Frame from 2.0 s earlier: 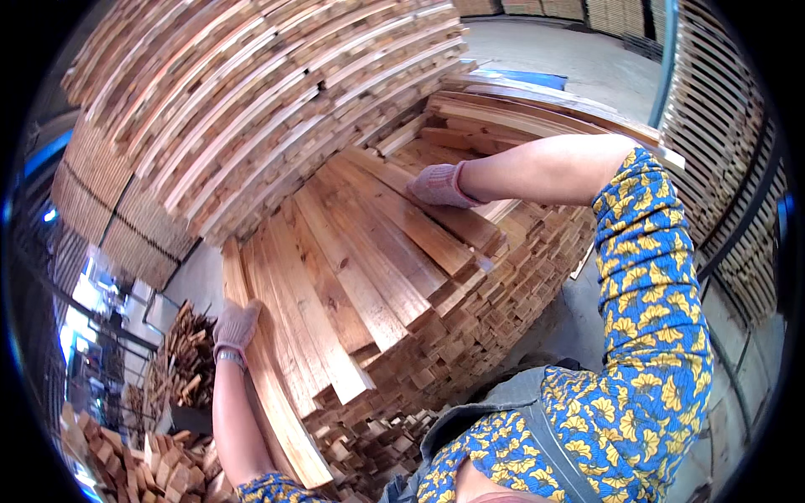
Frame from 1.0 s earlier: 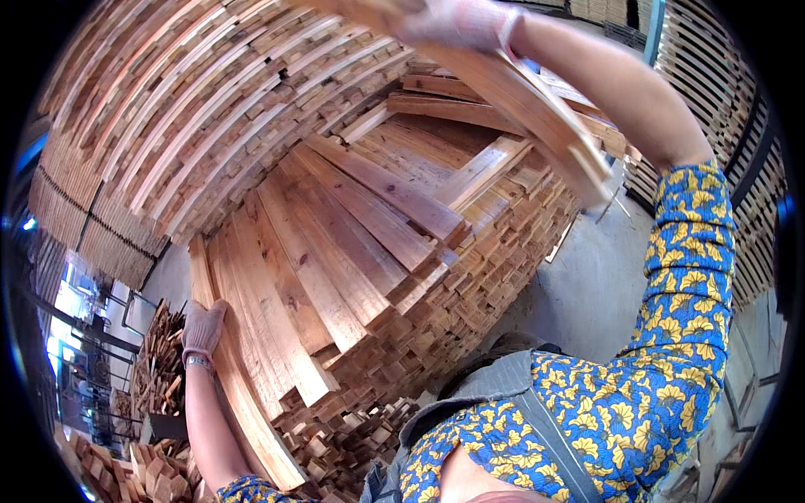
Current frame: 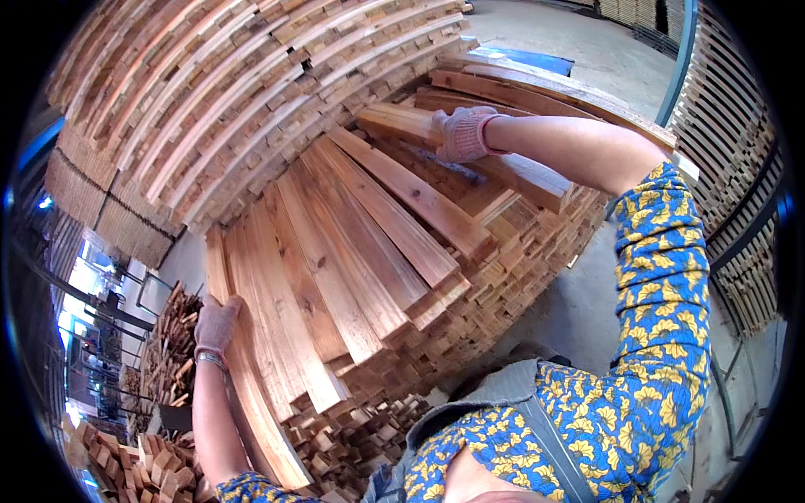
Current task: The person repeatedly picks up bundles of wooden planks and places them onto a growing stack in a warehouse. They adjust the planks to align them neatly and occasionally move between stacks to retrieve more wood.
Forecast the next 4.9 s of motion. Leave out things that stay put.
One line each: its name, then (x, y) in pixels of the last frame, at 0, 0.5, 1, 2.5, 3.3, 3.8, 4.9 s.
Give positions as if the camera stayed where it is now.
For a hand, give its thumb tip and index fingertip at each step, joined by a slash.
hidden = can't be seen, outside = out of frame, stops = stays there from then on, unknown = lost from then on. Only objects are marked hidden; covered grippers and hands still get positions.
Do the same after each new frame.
small bunch of brown wooden planks: (459, 145) (416, 176) (422, 168) (427, 174) stops
reddish-brown wooden plank: (503, 109) (503, 109) (503, 109) (519, 113) (485, 142) (502, 137) (464, 162)
pair of brown wooden planks: (541, 101) (541, 101) (541, 101) (541, 101) (541, 101) (541, 101) (522, 109)
right hand: (446, 154)/(445, 118) (391, 153)/(393, 168) (398, 181)/(391, 152) (518, 114)/(499, 84) (456, 142)/(439, 121) (463, 134)/(445, 115) (500, 106)/(495, 92)

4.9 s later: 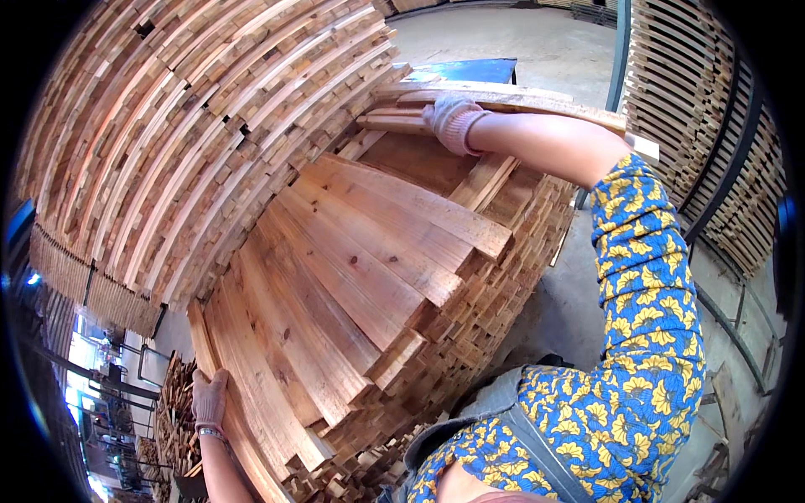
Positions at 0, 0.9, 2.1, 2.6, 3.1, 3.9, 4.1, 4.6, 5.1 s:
pair of brown wooden planks: (465, 128) (417, 143) (355, 40) (437, 136) (432, 180) (438, 186) stops
pale wooden plank: hidden hidden hidden hidden (500, 98) (527, 103) (512, 102) (439, 164) (458, 174)
left hand: (222, 372)/(207, 376) (220, 371)/(204, 371) (224, 374)/(210, 375) (220, 373)/(203, 372) (219, 378)/(202, 378) (218, 368)/(204, 367) (218, 371)/(205, 369) (222, 374)/(205, 378) (215, 367)/(189, 353)
right hand: (445, 128)/(437, 114) (398, 148)/(384, 119) (373, 58)/(379, 27) (430, 135)/(418, 125) (383, 186)/(387, 159) (498, 105)/(484, 93) (504, 104)/(478, 86) (388, 156)/(393, 146) (437, 61)/(439, 46)

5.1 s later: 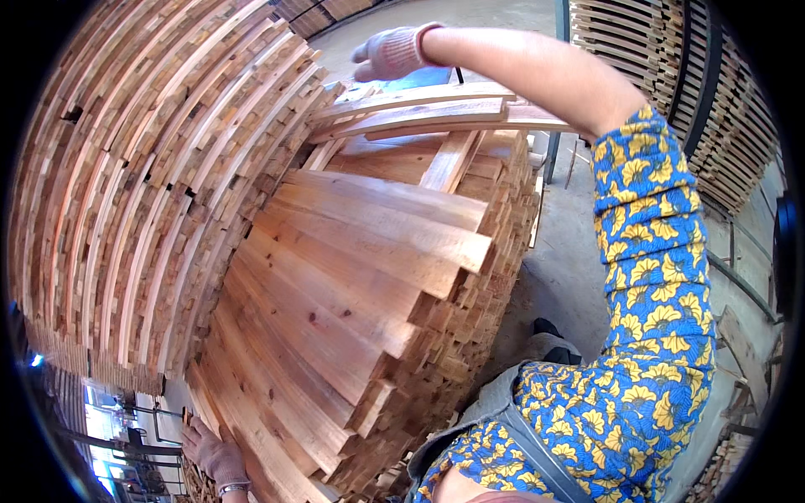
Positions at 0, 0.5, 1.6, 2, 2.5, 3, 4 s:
pale wooden plank: (415, 99) (412, 92) (400, 175) (400, 175) (400, 175) (400, 175) hidden
long pale wooden plank: (491, 119) (491, 119) (472, 114) (465, 99) (400, 164) (386, 165) (386, 165)
left hand: (219, 430)/(192, 421) (302, 285)/(281, 271) (298, 276)/(277, 269) (293, 274)/(276, 266) (300, 274)/(277, 265) (289, 281)/(269, 274) (532, 227)/(518, 209)
right hand: (356, 79)/(358, 61) (398, 103)/(382, 88) (386, 149)/(363, 123) (384, 107)/(372, 107) (318, 152)/(331, 151) (549, 122)/(546, 124) (559, 215)/(565, 219)

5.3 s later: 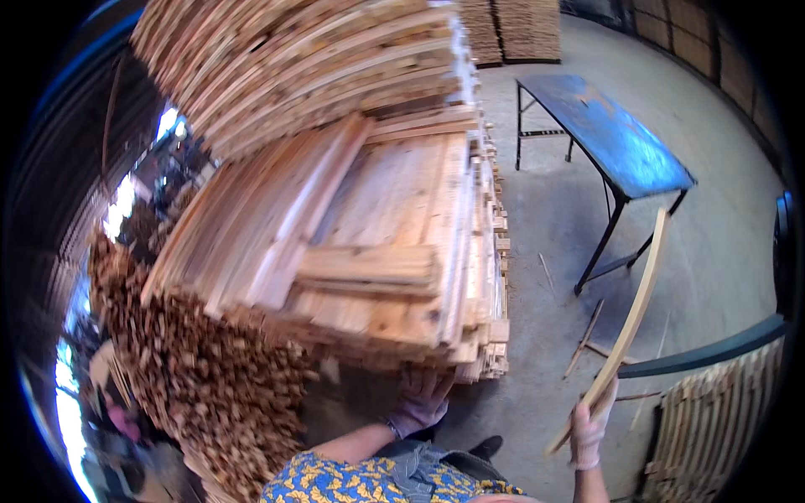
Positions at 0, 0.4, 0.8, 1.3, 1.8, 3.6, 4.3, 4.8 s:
narrow light wooden slat: (625, 340) (449, 210) (373, 196) (373, 188) hidden hidden hidden hidden
left hand: (446, 403)/(449, 375) (431, 437)/(438, 413) (361, 458)/(372, 438) (323, 460)/(324, 446) (347, 476)/(348, 464) outside unknown
right hand: (583, 403)/(615, 376) (376, 285)/(433, 202) (328, 215)/(345, 194) (321, 199)/(329, 192) (341, 160)/(356, 145) outside outside outside

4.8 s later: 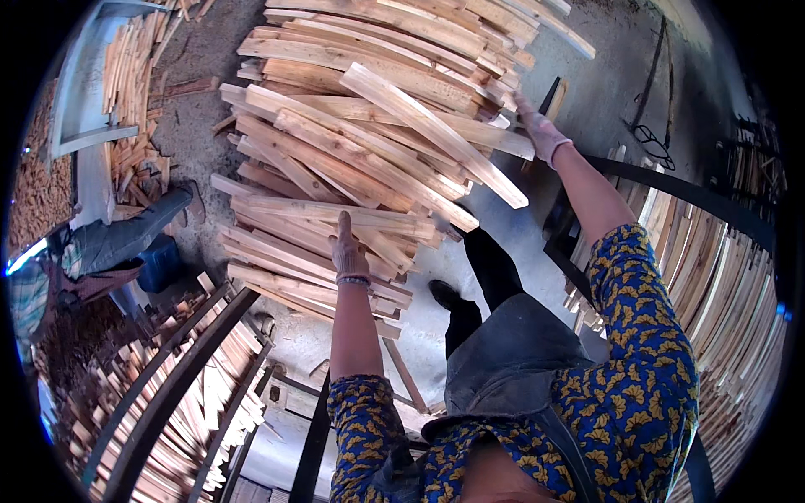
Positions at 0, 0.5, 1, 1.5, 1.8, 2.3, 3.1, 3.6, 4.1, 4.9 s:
large bundle of wooden planks: (371, 157) (369, 164) (365, 171) (350, 179) (351, 173) (344, 185) (386, 238) (400, 297) (460, 469) (670, 465)
left hand: (345, 216)/(342, 226) (365, 210)/(358, 210) (326, 224)/(354, 209) (307, 243)/(327, 222) (323, 233)/(333, 221) (304, 250)/(314, 224) (369, 294)/(385, 271) (381, 354)/(389, 320) outside/(403, 485) outside/(638, 476)
right hand: (514, 106)/(509, 109) (480, 127)/(478, 130) (444, 179)/(454, 158) (434, 166)/(435, 163) (427, 157)/(429, 163) (423, 159)/(394, 160) (469, 239)/(450, 226) (476, 353)/(464, 273) outside/(543, 466) outside/(645, 501)

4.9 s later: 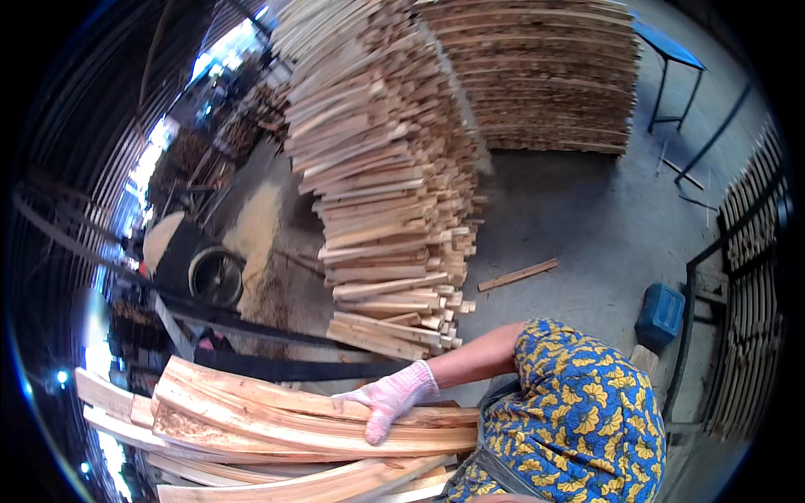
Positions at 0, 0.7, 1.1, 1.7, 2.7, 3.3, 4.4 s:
large bundle of wooden planks: (296, 428) (449, 197) (537, 97) (532, 2) outside (532, 5) (521, 4)
pinkish wooden plank: hidden hidden hidden hidden outside (583, 12) (583, 12)
left hand: (325, 467)/(322, 442) (412, 274)/(407, 250) (514, 110)/(509, 116) outside outside outside outside
right hand: (374, 447)/(324, 422) (530, 223)/(484, 209) (581, 110)/(555, 112) outside outside (602, 2)/outside outside

